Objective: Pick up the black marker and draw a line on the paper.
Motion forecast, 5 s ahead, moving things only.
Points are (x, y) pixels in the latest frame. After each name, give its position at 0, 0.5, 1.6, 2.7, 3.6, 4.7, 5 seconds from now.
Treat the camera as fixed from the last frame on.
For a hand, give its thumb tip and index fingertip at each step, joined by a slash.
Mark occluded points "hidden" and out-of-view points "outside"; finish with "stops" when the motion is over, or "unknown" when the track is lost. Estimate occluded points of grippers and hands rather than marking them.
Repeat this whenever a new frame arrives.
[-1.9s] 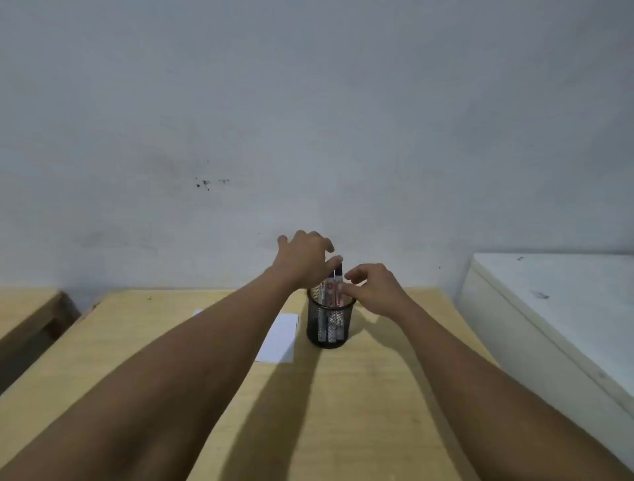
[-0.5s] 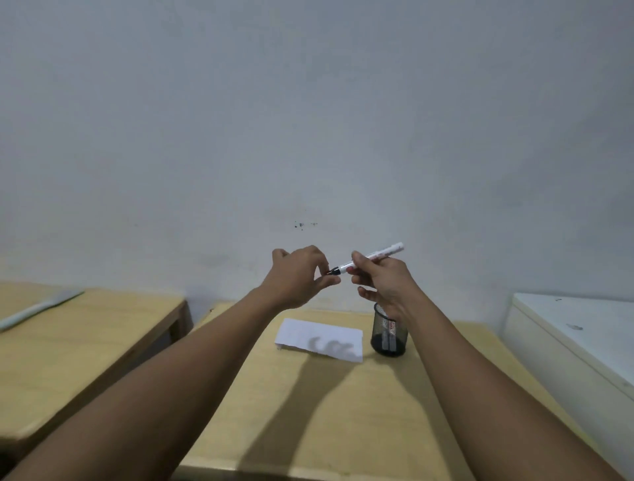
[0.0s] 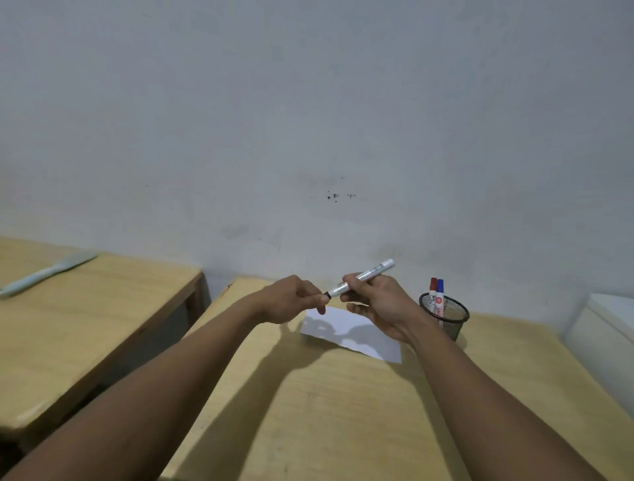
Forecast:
black marker: (361, 278) (347, 286) (338, 298) (351, 291) (532, 236) (496, 275) (470, 286)
black marker cap: (325, 296) (314, 330) (316, 336) (316, 338) (436, 256) (492, 239) (472, 261)
left hand: (330, 296)/(321, 313) (318, 326)/(319, 333) (320, 334)/(322, 337) (319, 337)/(320, 339) (447, 260)/(447, 254) (509, 231)/(487, 240) (452, 266)/(438, 262)
right hand: (348, 279)/(341, 282) (327, 288)/(334, 292) (321, 298)/(320, 311) (335, 286)/(331, 297) (482, 223)/(464, 248) (478, 263)/(487, 253) (460, 279)/(472, 248)

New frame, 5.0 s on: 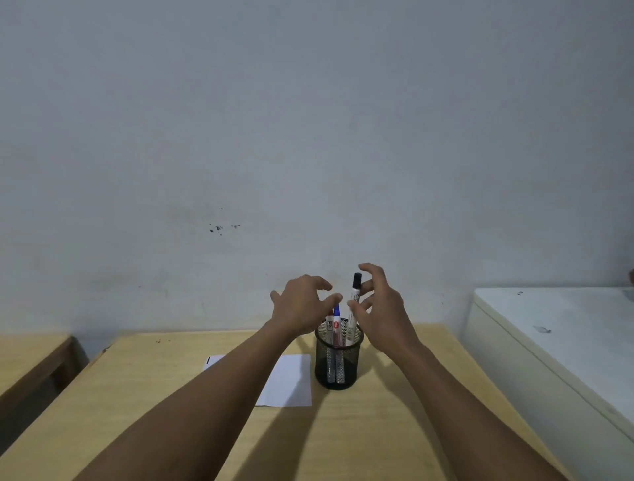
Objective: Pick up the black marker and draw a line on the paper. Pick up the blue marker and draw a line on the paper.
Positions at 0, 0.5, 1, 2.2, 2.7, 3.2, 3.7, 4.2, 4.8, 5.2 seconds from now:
black marker: (354, 309) (347, 333) (339, 342) stops
blue marker: (338, 343) (339, 342) (344, 292) (251, 301) (239, 324) (242, 334) (240, 335) (241, 336) (257, 312) (298, 276)
black marker cap: (357, 281) (348, 305) (339, 309) stops
blue marker cap: (336, 310) (338, 287) (340, 259) (194, 345) (208, 384) (205, 388) (206, 388) (206, 389) (205, 391) (229, 320)
left hand: (340, 289)/(330, 285) (341, 299)/(338, 307) (345, 241)/(343, 248) (196, 343)/(193, 347) (209, 386)/(210, 387) (207, 386)/(212, 389) (208, 387)/(212, 386) (208, 388)/(212, 386) (207, 389)/(210, 391) (233, 321)/(238, 317)
right hand: (348, 301)/(354, 268) (349, 308)/(345, 298) (354, 262)/(357, 261) (210, 315)/(214, 325) (212, 339)/(214, 339) (215, 345)/(217, 352) (217, 340)/(219, 352) (217, 344)/(219, 356) (235, 312)/(230, 326) (270, 279)/(265, 292)

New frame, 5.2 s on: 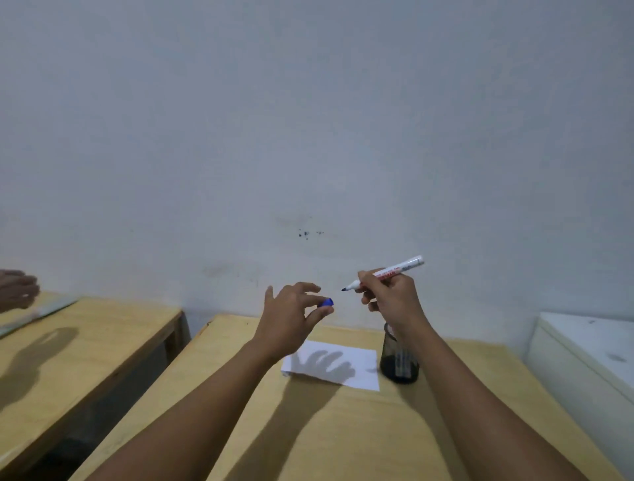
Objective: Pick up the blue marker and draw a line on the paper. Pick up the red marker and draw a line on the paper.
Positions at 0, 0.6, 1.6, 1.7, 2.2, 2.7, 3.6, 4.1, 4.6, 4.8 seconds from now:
blue marker: (385, 273) (465, 250) (425, 301) (427, 298) (416, 330) (411, 342) stops
red marker: (399, 358) (399, 358) (399, 358) (399, 358) (399, 358) (400, 322) (431, 241) (378, 272) (324, 307) (316, 322)
blue marker cap: (327, 303) (408, 272) (420, 269) (432, 270) (418, 304) (409, 310) stops
red marker cap: (400, 310) (400, 310) (400, 310) (400, 310) (400, 310) (401, 294) (381, 249) (339, 288) (290, 341) (294, 354)
left hand: (331, 303)/(330, 302) (417, 275)/(413, 275) (434, 263)/(421, 270) (425, 265)/(416, 269) (404, 308)/(399, 298) (402, 294)/(400, 289) (391, 254)/(379, 248) (342, 283)/(338, 293) (294, 339)/(294, 343) (294, 352)/(298, 357)
right hand: (361, 273)/(357, 283) (430, 251)/(425, 266) (422, 293)/(421, 285) (428, 289)/(432, 273) (416, 311)/(418, 293) (438, 294)/(436, 278) (400, 235)/(394, 245) (353, 274)/(349, 277) (304, 309)/(309, 318) (297, 322)/(298, 326)

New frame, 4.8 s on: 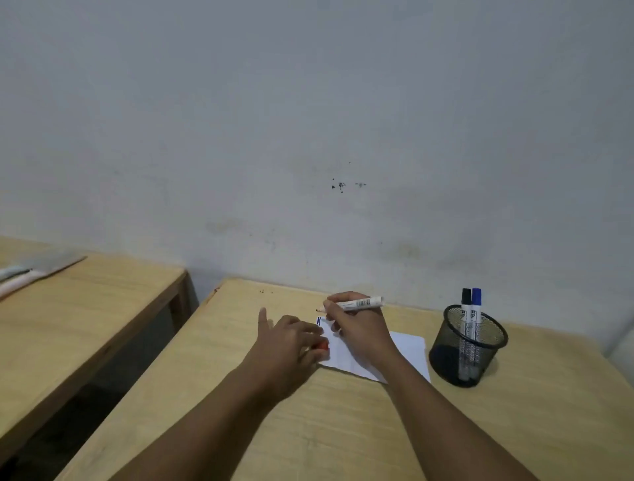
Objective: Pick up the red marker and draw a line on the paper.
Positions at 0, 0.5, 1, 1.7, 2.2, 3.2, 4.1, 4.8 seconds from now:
red marker: (352, 304) (352, 312) (350, 312) (350, 313) (372, 297) outside (584, 319) (499, 320)
red marker cap: (323, 345) (318, 349) (317, 351) (317, 351) (318, 352) (578, 301) (576, 258) (499, 286)
left hand: (323, 344)/(327, 347) (321, 350)/(323, 352) (322, 352)/(323, 354) (321, 352)/(322, 352) (322, 353)/(321, 350) (590, 298)/(568, 289) (587, 267)/(565, 267) (492, 348)/(459, 303)
right hand: (327, 304)/(327, 308) (331, 311)/(329, 323) (328, 309)/(329, 321) (325, 315)/(329, 326) (347, 291)/(344, 298) (615, 259)/(585, 306) (546, 305)/(542, 292) (490, 308)/(491, 272)

